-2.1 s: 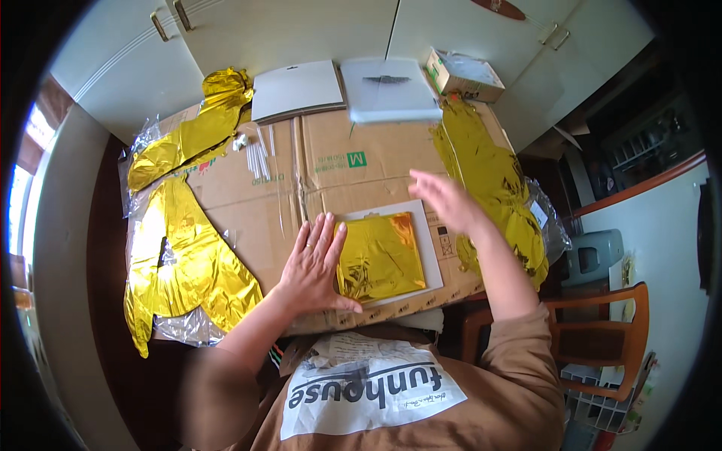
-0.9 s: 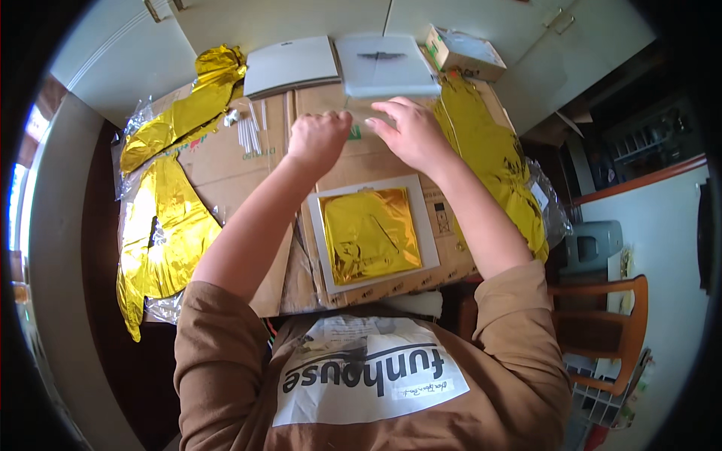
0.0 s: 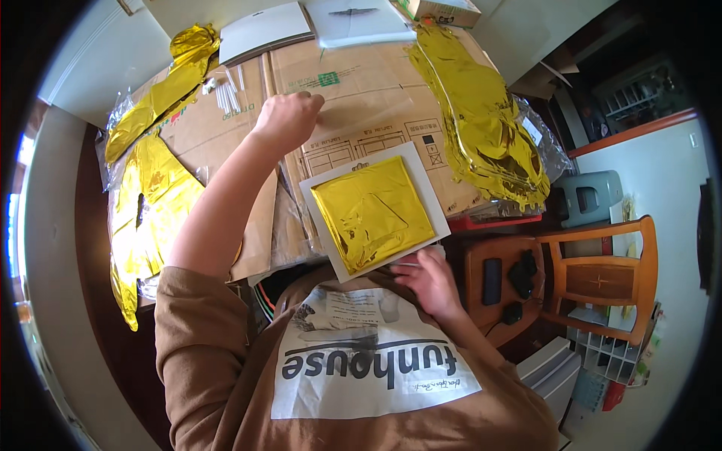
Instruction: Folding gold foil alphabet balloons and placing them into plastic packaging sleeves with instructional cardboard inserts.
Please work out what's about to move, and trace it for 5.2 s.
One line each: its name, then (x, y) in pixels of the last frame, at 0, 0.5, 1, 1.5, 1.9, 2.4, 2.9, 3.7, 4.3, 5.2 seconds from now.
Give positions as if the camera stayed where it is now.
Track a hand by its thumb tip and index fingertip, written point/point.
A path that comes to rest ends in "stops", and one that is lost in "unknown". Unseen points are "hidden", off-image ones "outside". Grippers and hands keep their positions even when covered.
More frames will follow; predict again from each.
folded gold foil balloon: (372, 215) (396, 235) (401, 205) (405, 210) (397, 213) (393, 209) (396, 206) (405, 205) (402, 221) (390, 224)
white cardboard insert: (375, 212) (397, 229) (403, 202) (406, 206) (399, 210) (395, 206) (399, 204) (404, 204) (401, 218) (392, 220)
clear plastic sleeve with warning text: (359, 113) (364, 136) (372, 150) (382, 146) (381, 149) (372, 144) (378, 141) (388, 126) (368, 145) (391, 184)
left hand: (313, 116)/(309, 111) (318, 137)/(311, 136) (327, 180)/(326, 176) (341, 167)/(335, 161) (340, 167)/(336, 157) (309, 174)/(314, 169) (311, 172)/(316, 169) (373, 132)/(372, 126) (351, 158)/(357, 151) (345, 199)/(342, 178)
right hand: (423, 249)/(417, 240) (425, 261)/(414, 257) (423, 230)/(414, 223) (424, 235)/(416, 229) (416, 239)/(407, 232) (412, 240)/(403, 231) (412, 236)/(403, 229) (426, 235)/(414, 230) (423, 249)/(410, 246) (403, 255)/(388, 252)

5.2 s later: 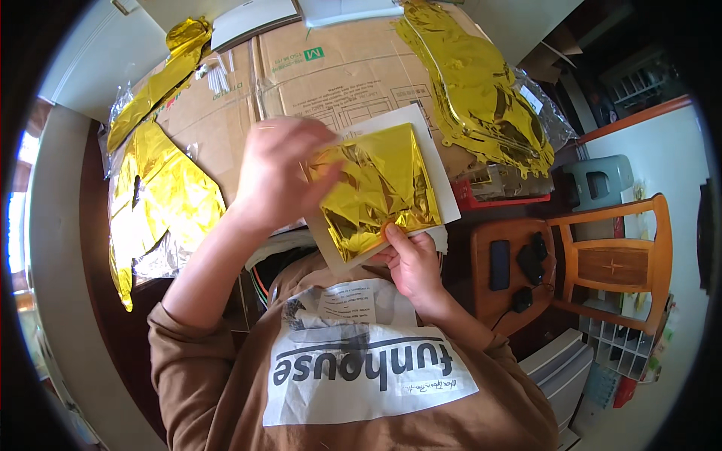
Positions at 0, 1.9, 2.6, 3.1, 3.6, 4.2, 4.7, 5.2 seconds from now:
folded gold foil balloon: (378, 189) (335, 214) (330, 183) (328, 182) (325, 168) (320, 157) (320, 154) (313, 150)
white cardboard insert: (381, 186) (328, 208) (323, 180) (321, 176) (315, 162) (310, 151) stops
clear plastic sleeve with warning text: (361, 130) (328, 206) (323, 180) (321, 176) (315, 162) (310, 151) stops
left hand: (323, 158)/(317, 135) (297, 279)/(286, 247) (290, 244)/(256, 206) (293, 240)/(257, 207) (301, 241)/(271, 201) (293, 216)/(291, 208) (294, 212)/(289, 205) (293, 211)/(287, 203)
right hand: (393, 223)/(378, 220) (399, 233)/(391, 221) (398, 217)/(384, 189) (395, 211)/(390, 184) (407, 195)/(416, 183) (364, 208)/(358, 193) (320, 232)/(316, 191) (334, 231)/(319, 204)

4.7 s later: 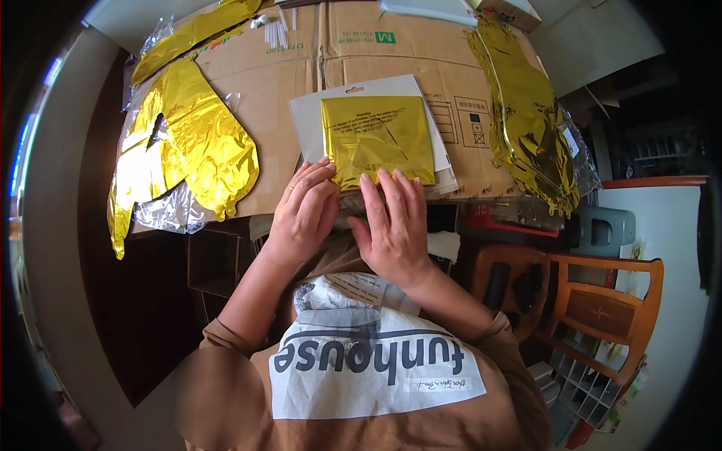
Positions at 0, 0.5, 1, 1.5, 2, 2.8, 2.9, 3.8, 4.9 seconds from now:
folded gold foil balloon: (378, 141) (370, 135) (364, 133) (363, 136) (370, 138) (365, 138) (366, 137) (372, 136) (374, 132)
thin white straw: hidden hidden hidden hidden hidden (384, 92) (432, 142) hidden hidden
left hand: (333, 193)/(334, 184) (333, 191)/(332, 182) (336, 194)/(338, 186) (352, 196)/(359, 168) (353, 201)/(369, 171) (354, 202)/(358, 176) (357, 202)/(362, 178) (379, 189)/(385, 179) (418, 187)/(435, 177)
right hand: (356, 219)/(366, 178) (367, 222)/(360, 191) (371, 220)/(366, 192) (423, 186)/(416, 164) (383, 85)/(386, 84) (406, 106)/(411, 103) (453, 156)/(456, 149) (435, 185)/(441, 158) (448, 201)/(455, 188)

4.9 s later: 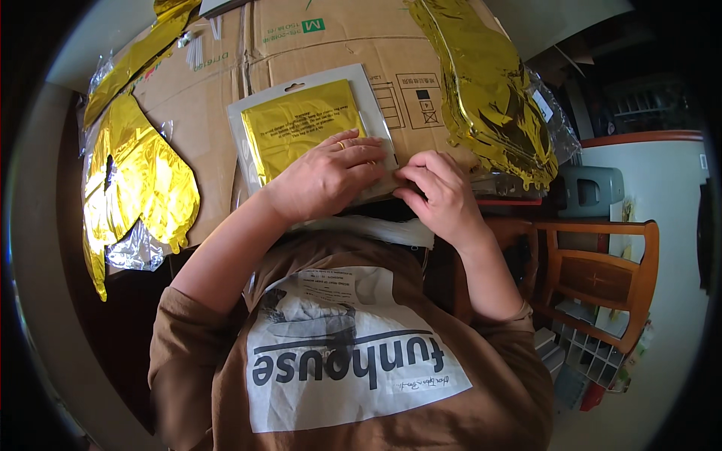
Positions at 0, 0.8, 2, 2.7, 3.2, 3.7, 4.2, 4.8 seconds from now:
folded gold foil balloon: (307, 133) (306, 133) (308, 145) (316, 156) (315, 165) (320, 163) (322, 159) (371, 203)
white cardboard insert: (311, 133) (310, 135) (309, 141) (318, 152) (316, 158) (318, 157) (322, 152) (373, 196)
clear plastic sleeve with warning text: (311, 133) (310, 135) (309, 141) (318, 152) (316, 158) (318, 157) (322, 152) (373, 196)
thin adhesive backing strip: hidden (387, 206) hidden (207, 272) hidden hidden hidden hidden
left hand: (365, 184)/(380, 169) (364, 185)/(380, 174) (184, 291)/(169, 286) (220, 293)/(202, 274) (286, 236)/(285, 224) (277, 227)/(266, 221) (328, 214)/(347, 172) (289, 246)/(305, 216)
right hand: (402, 192)/(406, 178) (398, 215)/(406, 211) (389, 216)/(374, 173) (386, 199)/(379, 192) (389, 201)/(386, 190) (391, 192)/(406, 180) (393, 189)/(414, 165) (431, 249)/(414, 249)

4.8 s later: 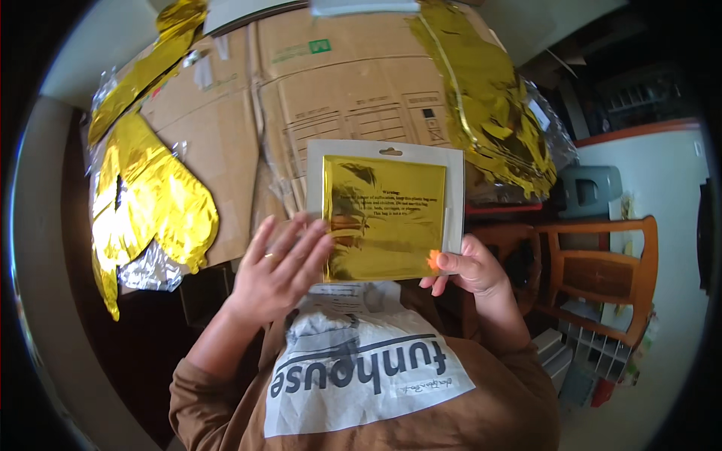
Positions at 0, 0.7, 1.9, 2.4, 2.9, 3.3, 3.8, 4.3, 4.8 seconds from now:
folded gold foil balloon: (384, 219) (483, 271) hidden hidden hidden hidden hidden hidden hidden
white cardboard insert: (385, 212) (489, 265) hidden hidden hidden hidden hidden hidden hidden
clear plastic sleeve with warning text: (385, 212) (489, 265) hidden hidden hidden hidden hidden hidden hidden
left hand: (308, 263)/(323, 234) (419, 286)/(434, 245) (203, 260)/(194, 233) (215, 251)/(206, 236) (187, 227)/(186, 229) (191, 224)/(181, 227) (168, 216)/(167, 210) (159, 202)/(158, 197) (107, 190)/(86, 180)
right hand: (442, 259)/(426, 260) (532, 281)/(532, 255) (490, 151)/(490, 140) (224, 205)/(216, 194) (222, 199)/(219, 191) (210, 206)/(197, 191) (235, 223)/(231, 214) (214, 224)/(209, 211) (188, 205)/(182, 186)

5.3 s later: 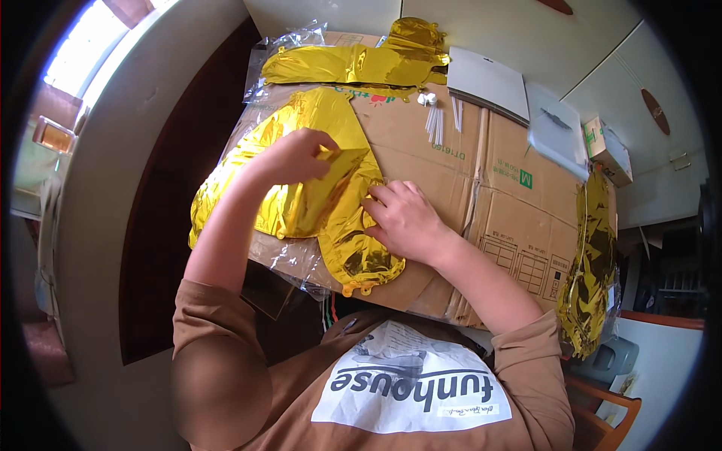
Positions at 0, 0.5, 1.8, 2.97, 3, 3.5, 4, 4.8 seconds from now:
gold foil letter A balloon: (305, 175) (292, 169) (210, 184) (441, 197) (443, 188) (424, 213) (413, 236) (484, 217)
left hand: (322, 165)/(330, 150) (307, 131)/(285, 134) (156, 162)/(159, 169) (481, 244)/(459, 230) (467, 236)/(444, 226) (383, 222)/(369, 203) (251, 189)/(256, 162) (268, 204)/(251, 178)
right hand: (375, 231)/(368, 205) (355, 182)/(353, 154) (352, 186)/(351, 158) (337, 167)/(345, 143) (351, 157)/(349, 139) (512, 135)/(449, 142) (490, 219)/(478, 194) (522, 161)/(533, 139)

